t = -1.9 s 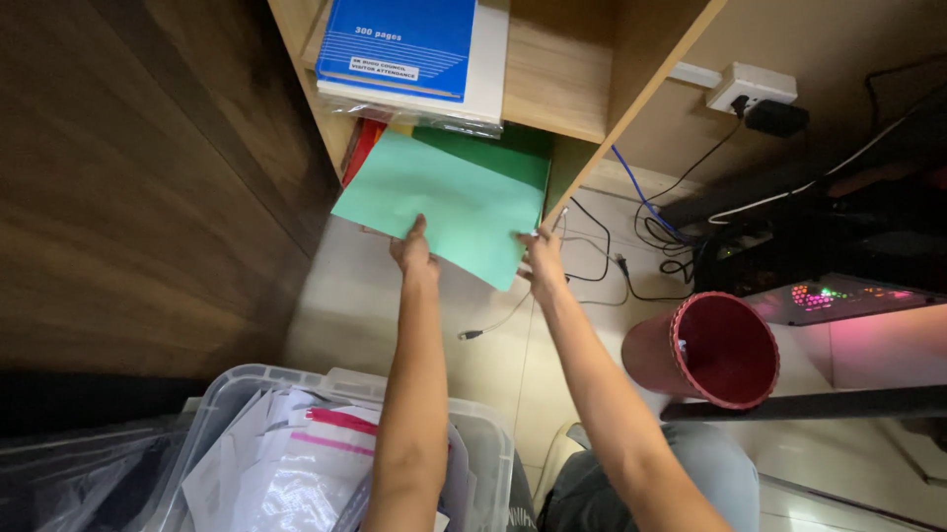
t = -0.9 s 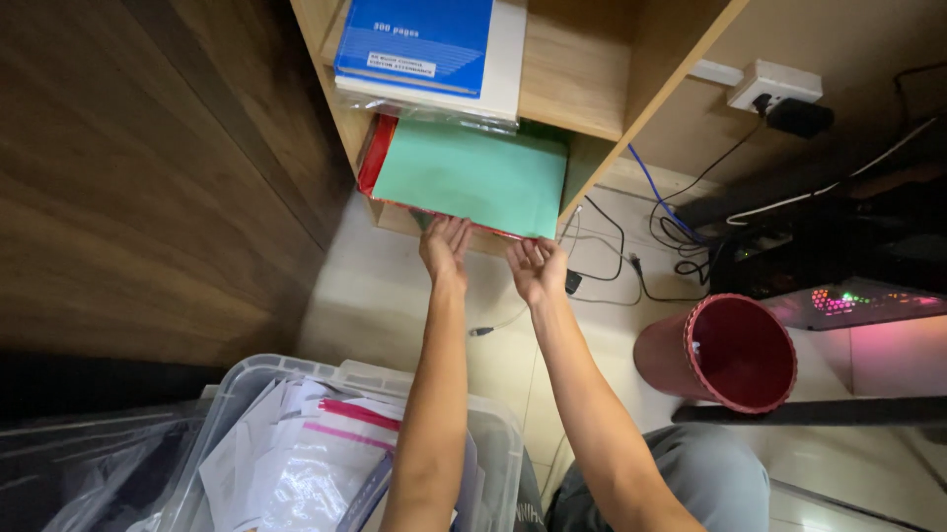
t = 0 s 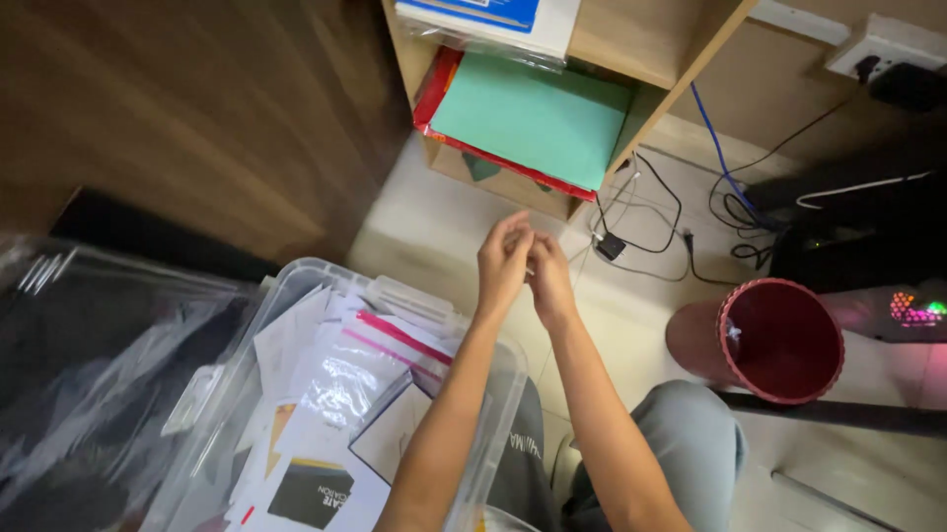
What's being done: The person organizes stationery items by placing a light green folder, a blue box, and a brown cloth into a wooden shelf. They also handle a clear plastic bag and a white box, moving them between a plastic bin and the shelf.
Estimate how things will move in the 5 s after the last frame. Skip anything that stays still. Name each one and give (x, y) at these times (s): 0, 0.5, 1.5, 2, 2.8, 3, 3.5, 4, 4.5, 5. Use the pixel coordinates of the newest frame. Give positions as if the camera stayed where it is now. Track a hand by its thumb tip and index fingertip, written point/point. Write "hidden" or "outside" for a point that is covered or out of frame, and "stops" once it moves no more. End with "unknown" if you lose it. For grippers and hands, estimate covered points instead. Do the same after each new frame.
blue and white box: (394, 429) (394, 429) (420, 404) (444, 350) (515, 250) (526, 223) (531, 159) (532, 145) (536, 134) (541, 130)
left hand: (527, 229)/(524, 210) (436, 370)/(422, 349) (407, 370)/(383, 361) (389, 380)/(349, 339) (480, 305)/(458, 272) (495, 266)/(470, 230) (497, 190)/(479, 173) (521, 188)/(480, 153) (521, 171)/(488, 137) (529, 161)/(496, 125)
right hand: (531, 242)/(522, 233) (437, 364)/(428, 339) (423, 392)/(425, 354) (465, 341)/(473, 321) (554, 262)/(581, 252) (554, 251)/(583, 232) (549, 206)/(586, 188) (540, 213)/(579, 175) (549, 197)/(580, 163) (551, 183)/(585, 150)

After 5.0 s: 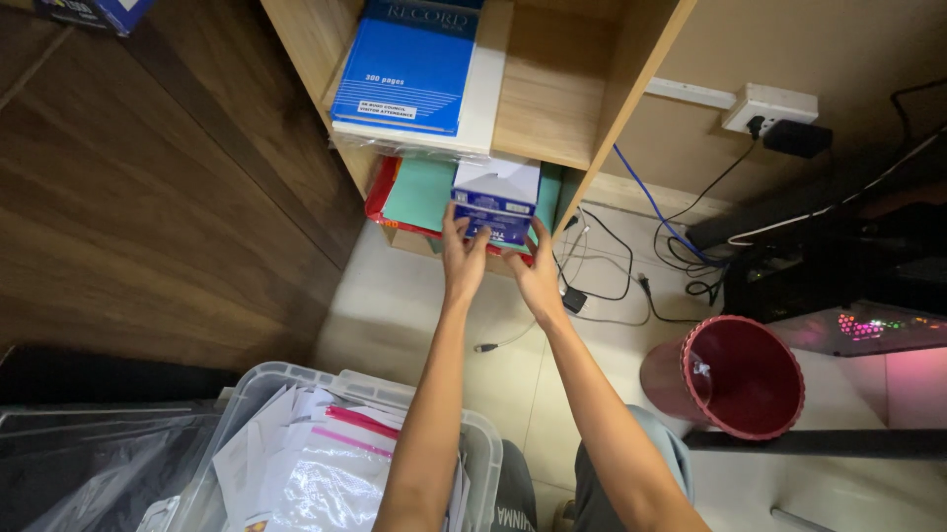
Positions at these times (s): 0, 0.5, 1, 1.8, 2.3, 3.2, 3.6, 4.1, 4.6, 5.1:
clear plastic bag with pink strip: (333, 473) (333, 473) (333, 473) (310, 450) (323, 440) (314, 458) (362, 341) (488, 247) (510, 226) (502, 232)
left hand: (485, 231)/(450, 201) (494, 232)/(473, 209) (502, 305)/(491, 281) (363, 459)/(336, 449) (335, 458)/(272, 487) (232, 495)/(240, 480) (321, 416)/(280, 386) (401, 205)/(388, 184) (430, 134)/(430, 140) (371, 122)/(377, 127)
right hand: (506, 251)/(534, 216) (504, 248)/(534, 209) (490, 320)/(486, 291) (373, 457)/(372, 416) (380, 442)/(383, 396) (359, 433)/(360, 421) (429, 355)/(438, 350) (522, 281)/(537, 232) (543, 256)/(553, 208) (542, 261)/(551, 208)

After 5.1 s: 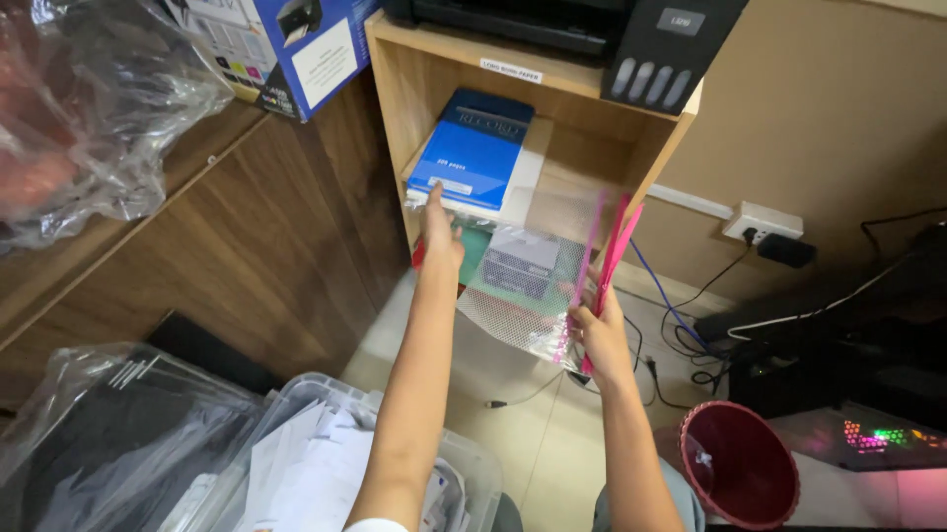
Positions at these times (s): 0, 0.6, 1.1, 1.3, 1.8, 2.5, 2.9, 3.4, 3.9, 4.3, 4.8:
clear plastic bag with pink strip: (540, 278) (537, 277) (535, 277) (534, 275) (534, 278) (524, 202) (539, 181) (539, 181) (535, 173) (535, 171) (574, 166)
blue record book: (472, 151) (480, 140) (473, 140) (475, 142) (485, 130) (478, 151) (476, 166) (482, 167) (481, 159) (481, 155) (504, 143)
left hand: (441, 185)/(442, 191) (426, 172)/(445, 182) (454, 169)/(449, 168) (440, 167)/(441, 165) (454, 153)/(461, 141) (453, 171)/(452, 167) (450, 190)/(447, 184) (460, 196)/(457, 188) (454, 198)/(443, 183) (458, 188)/(452, 181) (492, 313)/(491, 294)
right hand: (572, 308)/(583, 265) (573, 307)/(583, 267) (577, 310)/(584, 269) (575, 309)/(584, 265) (573, 306)/(578, 268) (534, 228)/(556, 200) (514, 247)/(501, 244) (499, 255)/(488, 244) (509, 235)/(525, 213) (499, 227)/(518, 204) (516, 327)/(527, 301)

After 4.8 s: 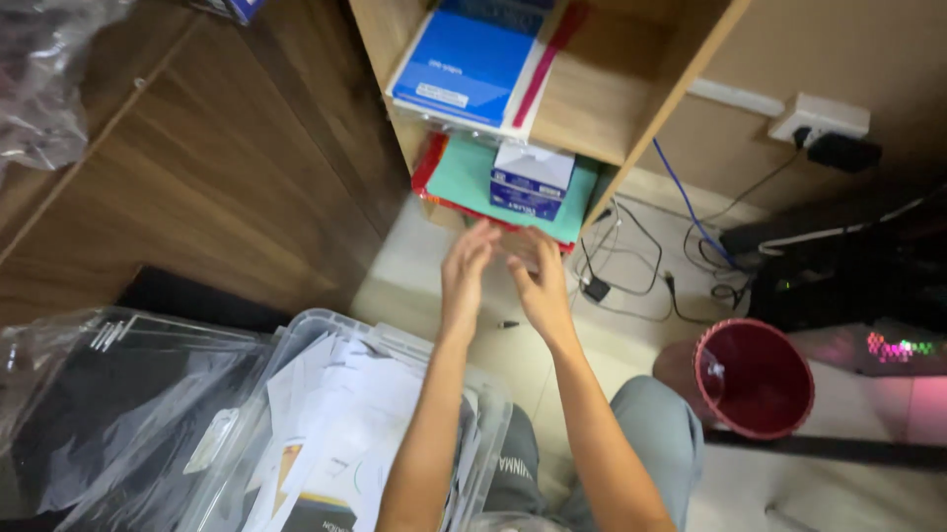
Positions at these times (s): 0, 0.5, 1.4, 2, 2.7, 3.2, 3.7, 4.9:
clear plastic cup: hidden hidden outside outside outside (667, 254) (568, 228) (635, 74)
left hand: (484, 246)/(482, 223) (594, 329)/(601, 312) outside outside outside (660, 326)/(664, 282) (574, 297)/(561, 253) (654, 160)/(645, 115)
right hand: (512, 260)/(525, 229) (589, 317)/(591, 293) outside outside outside (637, 280)/(710, 226) (558, 264)/(615, 202) (633, 152)/(661, 124)

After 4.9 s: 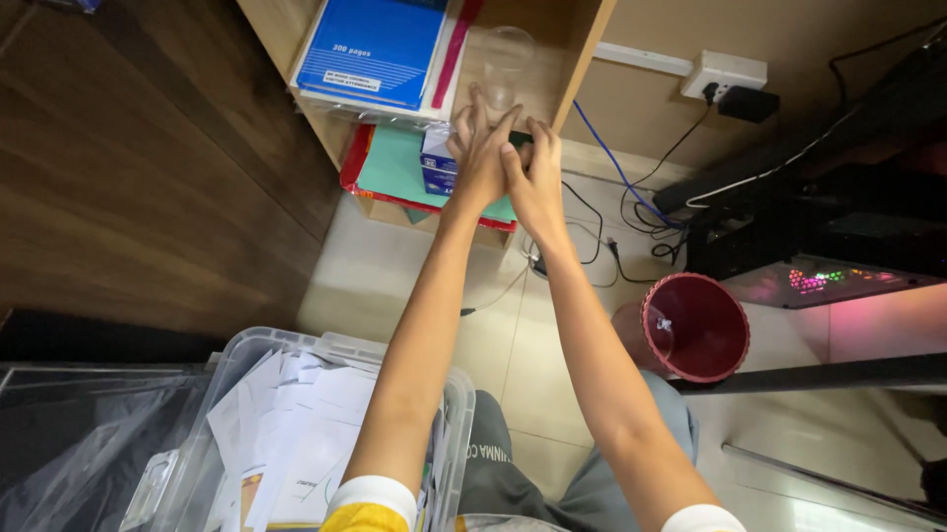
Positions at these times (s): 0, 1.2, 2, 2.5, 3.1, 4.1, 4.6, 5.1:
clear plastic cup: (502, 69) (519, 74) (495, 86) (589, 338) (684, 331) hidden hidden hidden
left hand: (535, 154)/(520, 109) (536, 155)/(529, 124) (523, 159)/(504, 113) (575, 370)/(582, 349) (643, 412)/(655, 393) (389, 447)/(370, 430) (410, 448)/(390, 433) (427, 469)/(407, 448)
right hand: (507, 149)/(531, 118) (519, 159)/(539, 130) (536, 183)/(556, 153) (577, 343)/(614, 318) (637, 413)/(649, 396) (410, 421)/(392, 392) (415, 427)/(393, 397) (445, 501)/(431, 451)

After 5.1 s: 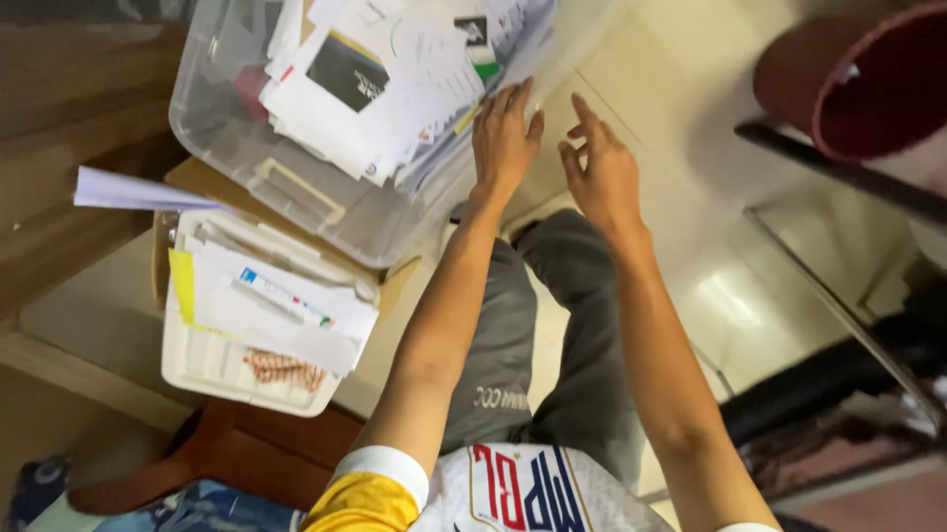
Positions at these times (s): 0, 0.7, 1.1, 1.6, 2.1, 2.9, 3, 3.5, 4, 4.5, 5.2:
brown cloth: (866, 465) (866, 465) (866, 465) (866, 465) (866, 465) (927, 465) (916, 456) (902, 447) (911, 466) (903, 468) (888, 486)
left hand: (541, 116)/(531, 83) (501, 260)/(510, 238) (535, 331)/(548, 309) (739, 490)/(783, 442) outside outside outside outside outside outside outside
right hand: (562, 148)/(577, 94) (508, 291)/(507, 260) (533, 360)/(544, 329) (804, 516)/outside outside outside outside outside outside outside outside

